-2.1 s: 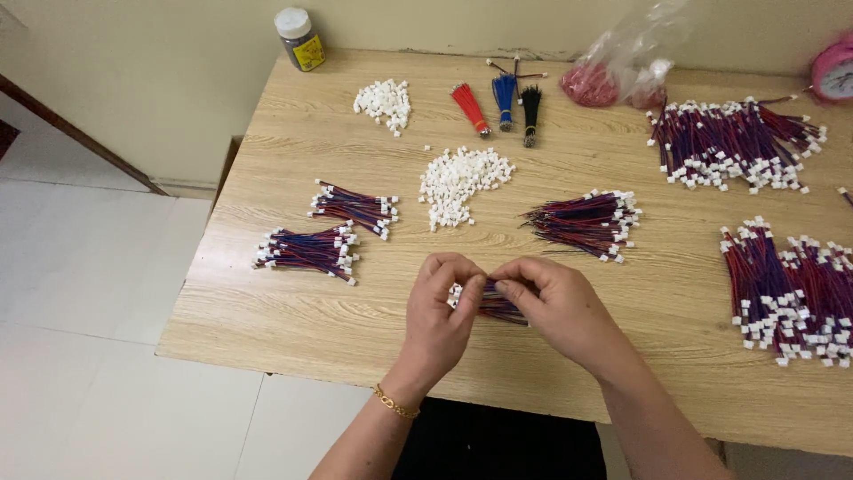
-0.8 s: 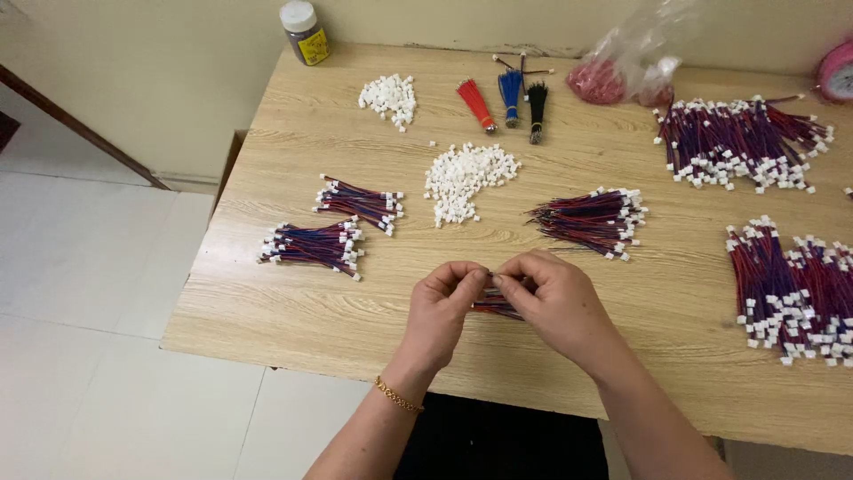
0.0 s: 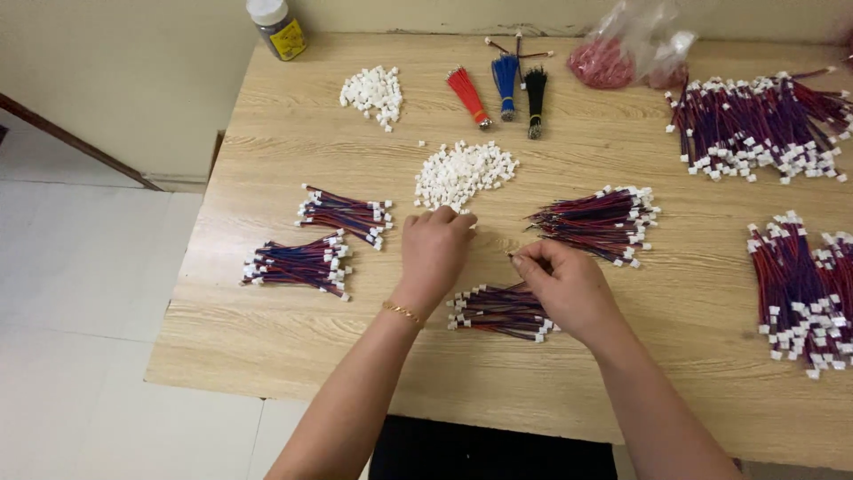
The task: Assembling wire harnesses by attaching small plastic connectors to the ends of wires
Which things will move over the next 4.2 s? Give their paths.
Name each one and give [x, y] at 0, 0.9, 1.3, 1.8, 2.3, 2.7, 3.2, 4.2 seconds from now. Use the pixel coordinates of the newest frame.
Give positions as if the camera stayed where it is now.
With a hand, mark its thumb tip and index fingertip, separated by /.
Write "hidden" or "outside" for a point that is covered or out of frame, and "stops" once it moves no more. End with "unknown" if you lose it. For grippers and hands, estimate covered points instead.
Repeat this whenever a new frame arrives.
red, blue and black wire harness: [516, 257] [502, 309] [500, 310] [500, 311] [500, 311] [504, 312] [500, 313] [501, 290]
small white plastic connector: hidden [478, 294] [482, 302] [487, 305] [488, 306] [489, 308] [491, 310] [468, 292]
left hand: [473, 234]/[473, 225] [468, 292]/[477, 283] [470, 300]/[480, 294] [474, 303]/[482, 296] [474, 306]/[482, 297] [477, 306]/[485, 300] [481, 308]/[489, 301] [458, 293]/[464, 285]
right hand: [520, 267]/[517, 267] [516, 320]/[513, 319] [510, 330]/[508, 328] [509, 327]/[505, 328] [511, 325]/[509, 326] [512, 326]/[512, 329] [510, 327]/[511, 327] [616, 270]/[625, 258]

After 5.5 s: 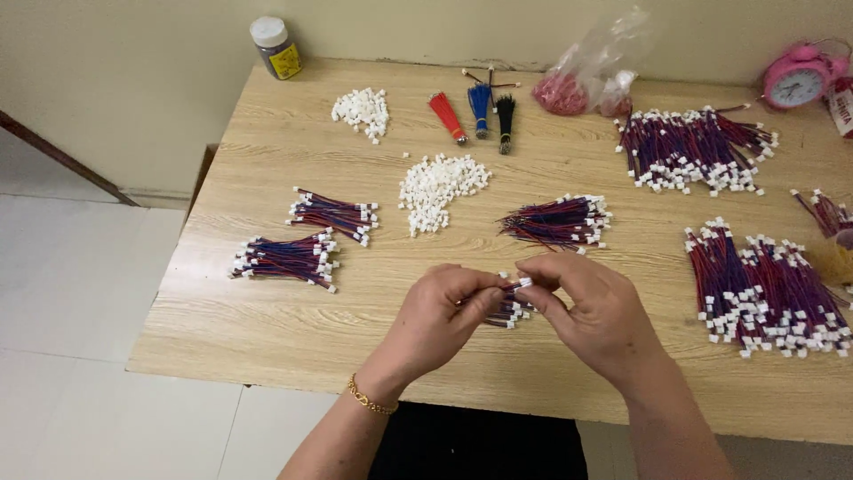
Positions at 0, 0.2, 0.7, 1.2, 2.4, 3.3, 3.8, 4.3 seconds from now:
red, blue and black wire harness: [512, 284] [508, 284] [493, 283] [477, 282] [479, 278] [474, 278] [469, 280] [477, 277]
left hand: [503, 294]/[512, 288] [474, 291]/[482, 295] [459, 297]/[463, 308] [462, 289]/[464, 278] [473, 280]/[475, 282] [465, 281]/[469, 279] [454, 277]/[460, 273] [452, 278]/[461, 268]
right hand: [525, 285]/[518, 262] [547, 292]/[537, 262] [515, 288]/[513, 267] [492, 284]/[487, 291] [488, 281]/[482, 291] [481, 287]/[477, 291] [479, 284]/[473, 279] [488, 282]/[482, 280]

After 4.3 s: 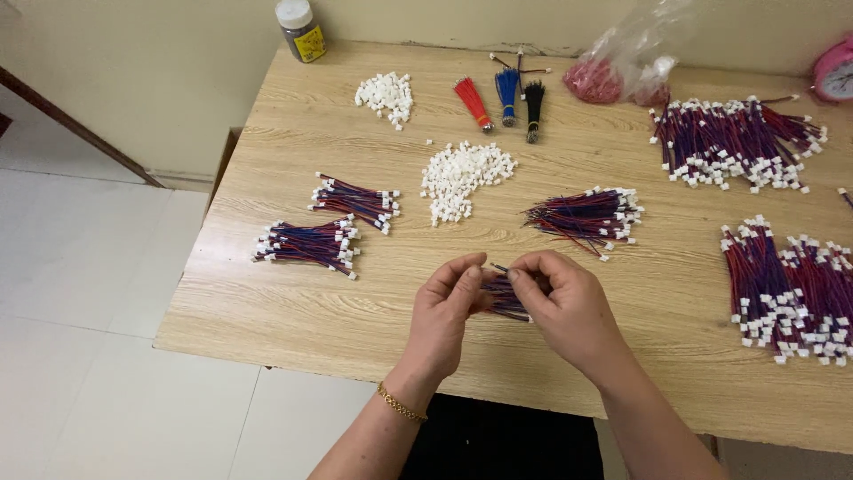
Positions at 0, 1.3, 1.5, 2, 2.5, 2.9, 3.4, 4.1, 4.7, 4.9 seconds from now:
left hand: [477, 269]/[486, 260] [484, 274]/[494, 271] [485, 275]/[494, 271] [486, 276]/[495, 269] [489, 277]/[496, 275] [485, 278]/[491, 275] [466, 276]/[473, 260] [458, 265]/[459, 253] [438, 225]/[429, 223] [442, 239]/[435, 235]

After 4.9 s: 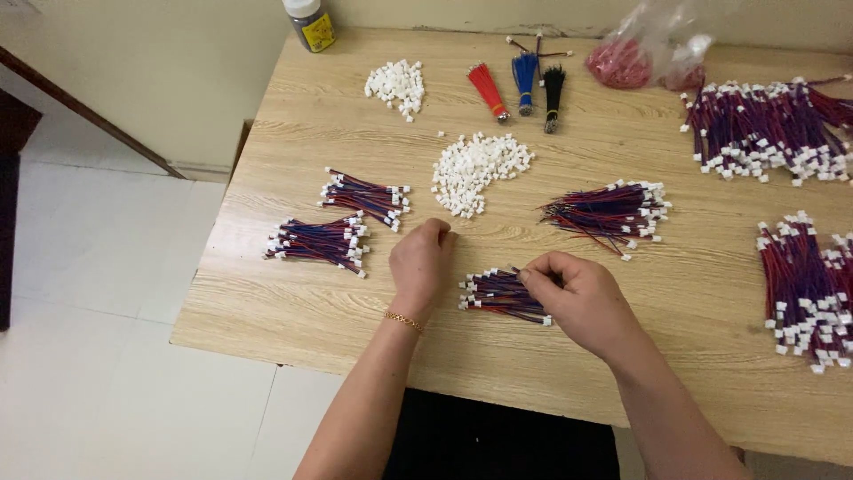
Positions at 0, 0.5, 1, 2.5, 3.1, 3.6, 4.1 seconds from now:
red, blue and black wire harness: [517, 271] [510, 292] [511, 300] [510, 300] [508, 299] [510, 272] hidden
small white plastic connector: hidden [488, 281] [497, 294] [499, 296] [503, 296] [484, 271] hidden
left hand: [452, 236]/[445, 232] [482, 286]/[483, 274] [492, 299]/[495, 287] [493, 300]/[496, 288] [496, 299]/[499, 288] [477, 282]/[480, 273] [471, 278]/[474, 258]
right hand: [528, 277]/[525, 280] [523, 299]/[517, 302] [520, 309]/[518, 316] [517, 306]/[522, 317] [510, 306]/[515, 313] [584, 251]/[589, 246] [626, 259]/[623, 249]

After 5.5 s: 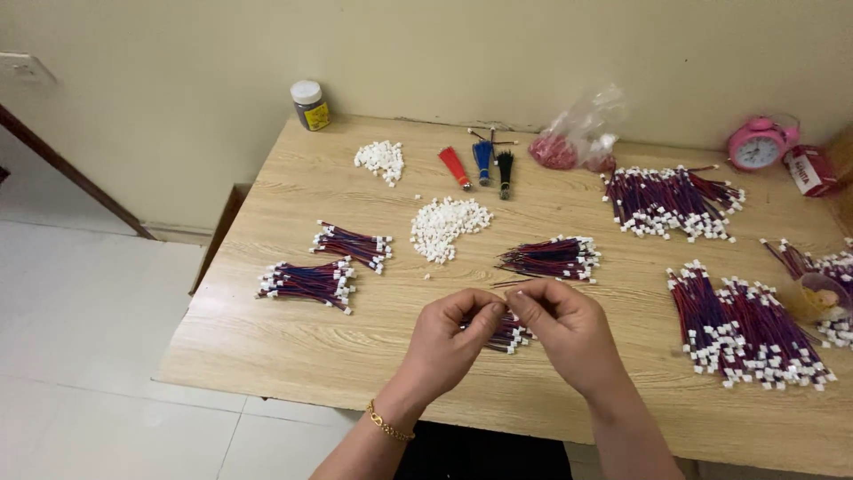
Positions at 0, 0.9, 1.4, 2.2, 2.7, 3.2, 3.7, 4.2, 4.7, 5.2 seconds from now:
red, blue and black wire harness: [507, 297] [496, 302] [496, 295] [491, 288] [487, 283] [487, 281] [492, 279] [493, 279] [487, 291] [486, 291]
left hand: [499, 308]/[506, 315] [495, 308]/[495, 308] [475, 289]/[483, 290] [474, 284]/[482, 286] [476, 284]/[479, 285] [477, 280]/[479, 277] [474, 285]/[477, 284] [470, 287]/[477, 288] stops
right hand: [513, 299]/[508, 298] [504, 301]/[495, 301] [507, 301]/[501, 302] [499, 290]/[495, 293] [492, 285]/[490, 292] [494, 284]/[489, 282] [500, 283]/[497, 283] [500, 283]/[497, 283] [495, 290]/[490, 291] [497, 293]/[494, 292]

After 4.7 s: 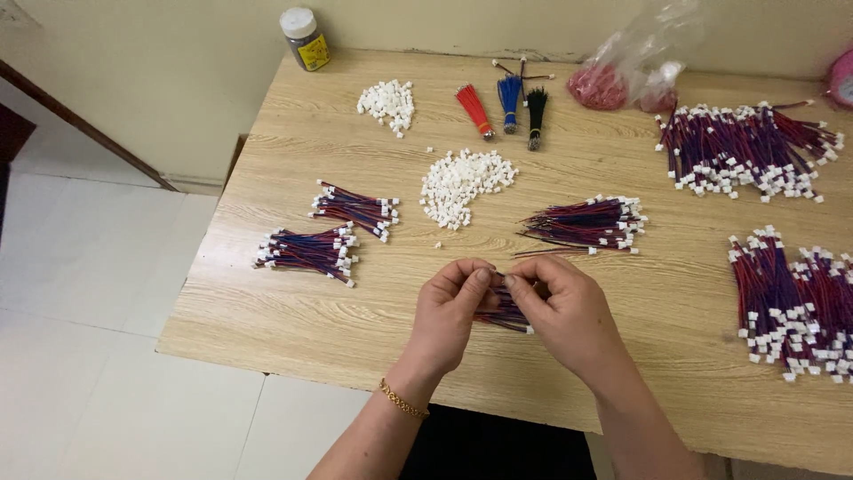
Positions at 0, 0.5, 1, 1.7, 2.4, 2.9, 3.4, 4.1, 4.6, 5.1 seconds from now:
red, blue and black wire harness: [501, 275] [500, 275] [485, 286] [499, 271] [502, 283] stops
small white plastic connector: [439, 244] [439, 244] [439, 244] [464, 260] [492, 278] [492, 281] stops
left hand: [484, 271]/[491, 271] [487, 273]/[490, 272] [473, 286]/[480, 287] [444, 251]/[439, 250] [482, 274]/[490, 266] [482, 274]/[494, 271] [483, 279]/[492, 271] stops
right hand: [509, 279]/[504, 279] [511, 282]/[509, 281] [493, 292]/[490, 292] [511, 282]/[506, 283] [509, 289]/[507, 294] [511, 291]/[512, 295] [516, 290]/[518, 294] [518, 294]/[520, 297] [523, 289]/[526, 294] [516, 297]/[521, 300]

